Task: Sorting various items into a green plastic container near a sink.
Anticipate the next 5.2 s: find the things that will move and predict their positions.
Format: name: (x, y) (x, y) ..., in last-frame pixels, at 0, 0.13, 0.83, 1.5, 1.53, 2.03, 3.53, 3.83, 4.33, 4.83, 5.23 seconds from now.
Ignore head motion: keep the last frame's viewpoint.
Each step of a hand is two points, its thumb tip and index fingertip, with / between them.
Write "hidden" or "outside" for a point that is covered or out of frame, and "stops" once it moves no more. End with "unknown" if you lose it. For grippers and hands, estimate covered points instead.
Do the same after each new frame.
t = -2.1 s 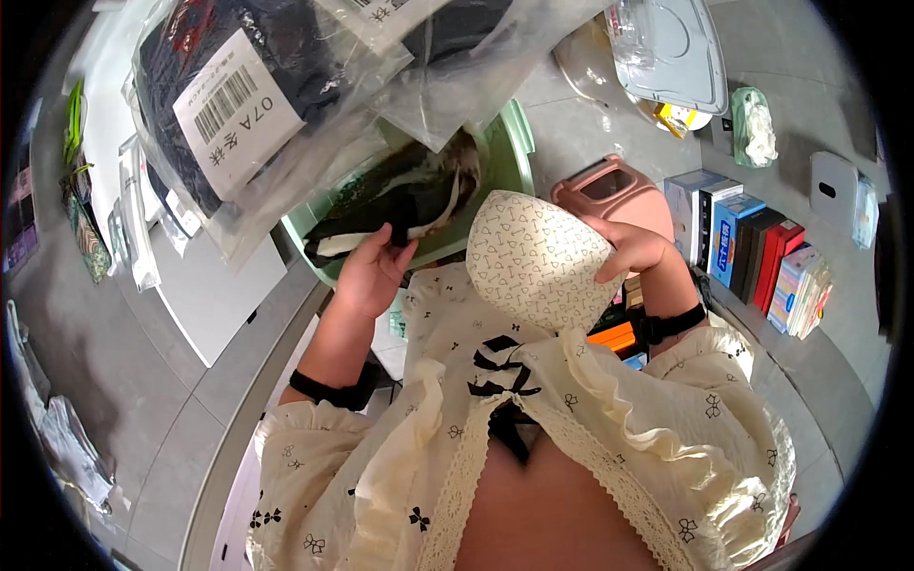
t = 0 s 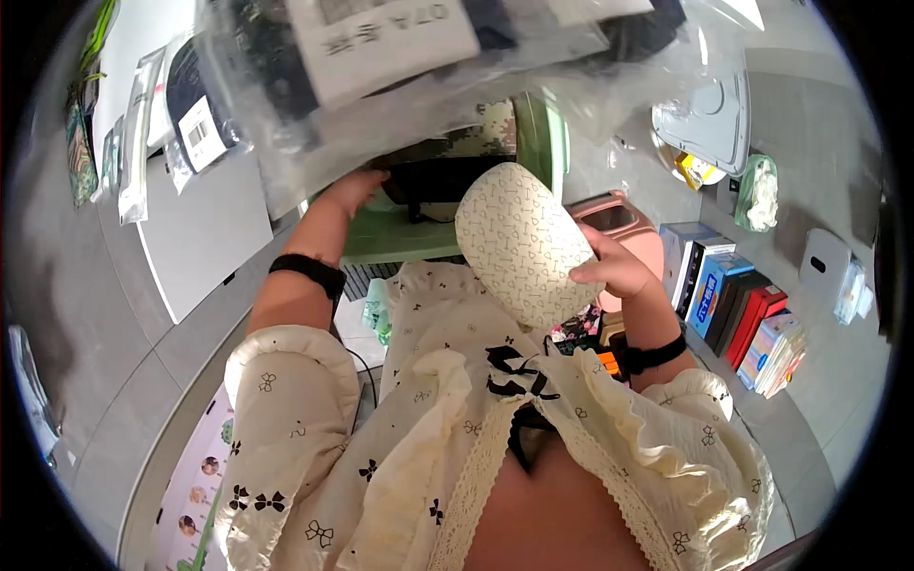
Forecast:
cream patterned pouch: (526, 244) (509, 237) (479, 163) (428, 172) (427, 176) (446, 169) (479, 136) (486, 148) stops
black pouch with cream trim: (436, 186) (422, 187) (414, 182) stops
green plastic container: (443, 186) (435, 186) (428, 161) (424, 160) (432, 163) stops
left hand: (386, 174)/(373, 166) (391, 178)/(381, 162) (346, 233)/(304, 197) (338, 222)/(318, 196) (344, 222)/(332, 194) (421, 193)/(409, 175) (491, 181)/(487, 150) (495, 162)/(487, 147) (344, 278)/(356, 246) (212, 218)/(222, 192) (217, 160)/(242, 146)
right hand: (574, 277)/(555, 230) (556, 269)/(540, 224) (499, 171)/(511, 135) (466, 184)/(444, 185) (462, 190)/(442, 190) (466, 197)/(479, 165) (543, 201)/(562, 159) (549, 203)/(569, 160) (684, 192)/(718, 139) (710, 335)/(743, 284) (613, 413)/(627, 385)

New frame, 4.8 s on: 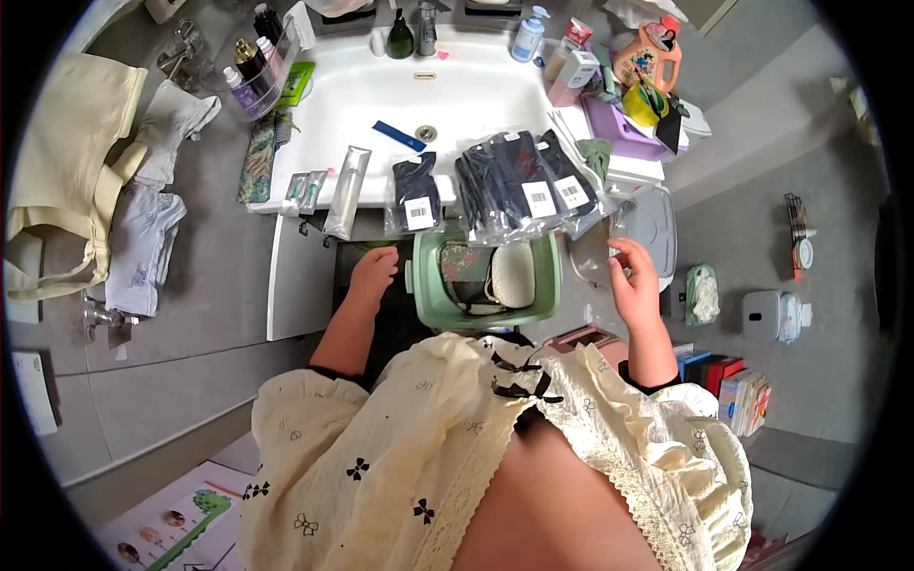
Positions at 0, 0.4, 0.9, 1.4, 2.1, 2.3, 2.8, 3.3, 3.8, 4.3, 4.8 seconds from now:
dark socks in clear packet: (416, 193) (416, 193) (416, 193) (399, 221) (502, 243) (498, 267) (478, 292) (460, 291) (434, 266) (454, 240) hidden
dark socks in clear packet with red mark: (526, 180) (526, 180) (526, 180) (526, 180) (526, 180) (526, 180) (526, 180) (531, 169) (561, 131) (590, 203) (470, 266)
left hand: (397, 258)/(394, 250) (394, 232)/(394, 235) (404, 225)/(403, 225) (342, 241)/(361, 219) (506, 273)/(501, 247) (490, 266)/(483, 243) (463, 293)/(432, 256) (446, 293)/(415, 253) (414, 267)/(409, 231) (436, 235)/(450, 222) (413, 217)/(458, 224)
right hand: (614, 264)/(613, 245) (599, 296)/(598, 281) (617, 307)/(618, 291) (577, 268)/(590, 223) (524, 273)/(516, 246) (559, 246)/(561, 206) (553, 226)/(542, 187) (557, 210)/(544, 190) (593, 146)/(588, 136) (613, 157)/(605, 157) (474, 180)/(468, 185)

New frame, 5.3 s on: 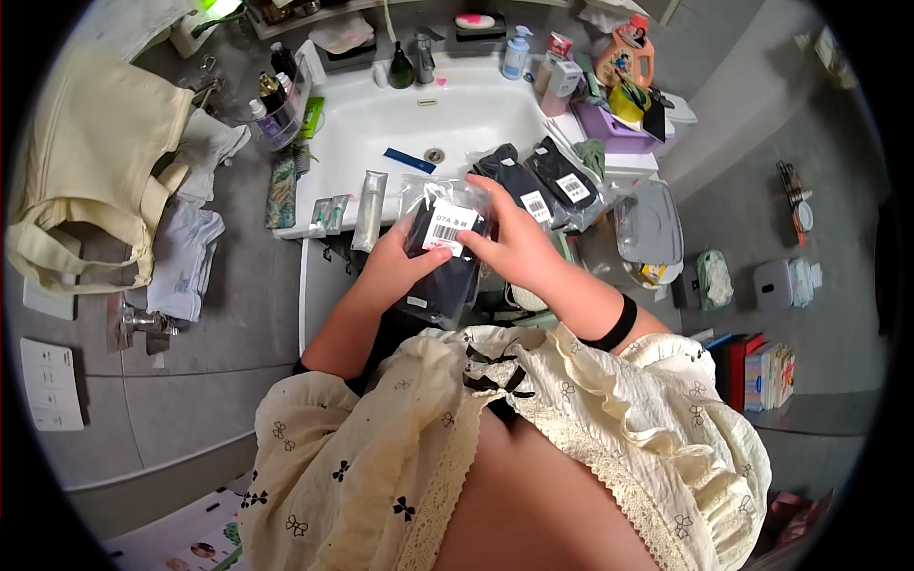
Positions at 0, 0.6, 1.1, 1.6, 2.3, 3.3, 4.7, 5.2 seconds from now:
dark socks in clear packet with red mark: (443, 254) (403, 260) (365, 263) (371, 268) (399, 232) hidden hidden hidden
dark socks in clear packet: (514, 186) (514, 186) (519, 188) (517, 185) (540, 195) (564, 191) (462, 250) (448, 308)
left hand: (443, 251)/(440, 229) (401, 249)/(370, 208) (358, 256)/(346, 237) (366, 258)/(351, 240) (397, 222)/(380, 199) (549, 221)/(531, 179) (447, 252)/(436, 240) (443, 309)/(433, 299)
right hand: (465, 234)/(471, 187) (533, 221)/(559, 205) (530, 209)/(527, 224) (536, 204)/(534, 213) (581, 163)/(569, 145) (568, 161)/(576, 144) (495, 285)/(473, 239) (450, 324)/(447, 297)

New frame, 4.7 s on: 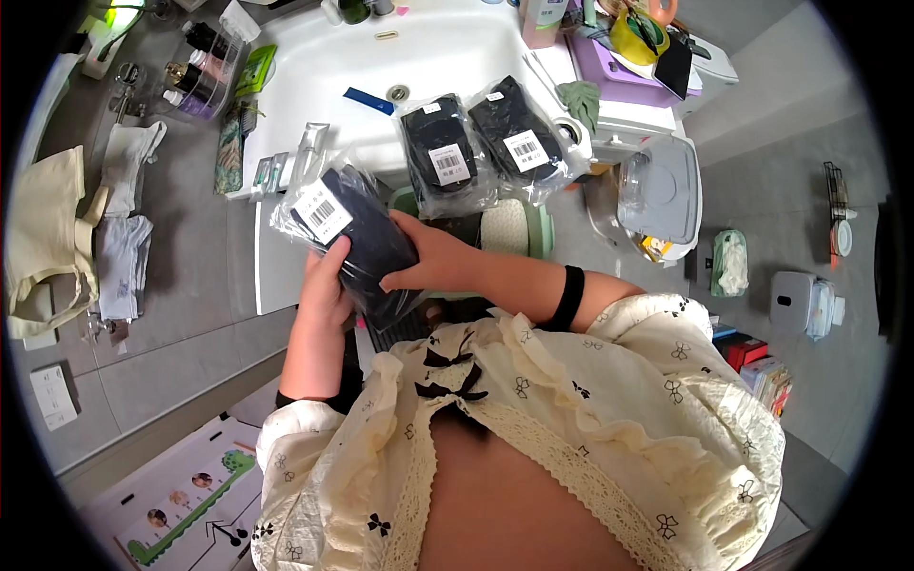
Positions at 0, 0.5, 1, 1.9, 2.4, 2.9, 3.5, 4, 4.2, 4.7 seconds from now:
dark socks in clear packet: (354, 238) (372, 288) (459, 251) (448, 240) (466, 238) (476, 243) (471, 243) (467, 243) stops
left hand: (341, 239)/(345, 216) (367, 283)/(366, 267) (405, 298)/(392, 280) (408, 288)/(396, 262) (407, 288)/(395, 260) (408, 287)/(397, 261) (406, 287)/(395, 261) (407, 287)/(396, 262) (409, 287)/(398, 263) (381, 272)/(380, 254)
right hand: (387, 285)/(381, 218) (371, 302)/(385, 264) (455, 250)/(463, 248) (444, 238)/(466, 232) (463, 236)/(467, 236) (472, 243)/(490, 234) unknown

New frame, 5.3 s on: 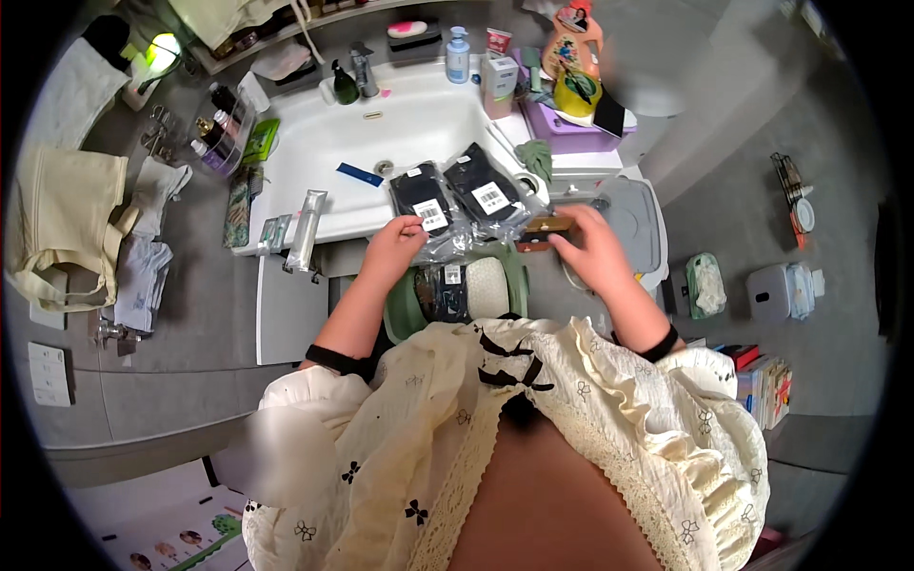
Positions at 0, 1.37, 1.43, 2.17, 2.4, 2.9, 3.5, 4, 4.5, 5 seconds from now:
black socks in clear packet: (483, 186) (508, 131) (493, 131) (326, 240) (316, 258) (313, 274) (309, 274) (336, 246) hidden hidden
black socks in clear packet: (423, 201) (423, 201) (423, 201) (423, 201) (432, 206) (437, 203) (419, 161) (363, 293) (381, 279) (337, 293)
left hand: (425, 237)/(420, 226) (405, 233)/(399, 218) (391, 225)/(389, 215) (318, 225)/(330, 214) (298, 241)/(313, 235) (304, 259)/(313, 249) (297, 256)/(308, 246) (321, 234)/(337, 225) (368, 273)/(372, 235) (328, 291)/(322, 271)
right hand: (555, 239)/(558, 213) (539, 142)/(531, 137) (537, 139)/(527, 133) (437, 213)/(457, 197) (437, 233)/(459, 244) (459, 225)/(460, 235) (456, 171)/(449, 169) (340, 252)/(342, 243) (367, 211)/(380, 200) (462, 249)/(480, 247)

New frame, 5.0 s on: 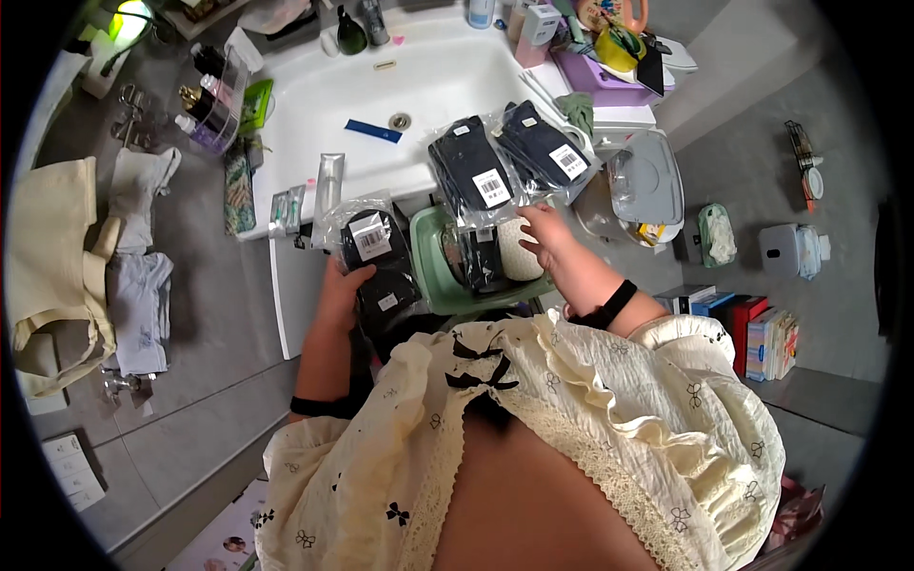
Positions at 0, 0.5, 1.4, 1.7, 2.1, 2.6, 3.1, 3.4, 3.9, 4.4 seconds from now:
black socks in clear packet: (377, 268) (373, 271) (387, 241) hidden hidden hidden hidden hidden hidden hidden
black socks in clear packet: (476, 168) (455, 176) (367, 440) (386, 369) (413, 365) (406, 287) (434, 275) (425, 270) (425, 258) (428, 256)
left hand: (373, 269)/(359, 246) (366, 275)/(353, 256) (365, 246)/(363, 220) (424, 254)/(422, 214) (431, 261)/(448, 233) (430, 290)/(427, 248) (461, 332)/(440, 305) (462, 324)/(447, 310) (434, 314)/(421, 296) (431, 313)/(418, 293)
right hand: (516, 209)/(528, 205) (511, 194)/(520, 199) (528, 204)/(516, 195) (420, 228)/(426, 212) (425, 199)/(439, 171) (479, 255)/(492, 217) (462, 271)/(458, 277) (461, 277)/(463, 279) (469, 256)/(470, 252) (457, 256)/(470, 254)

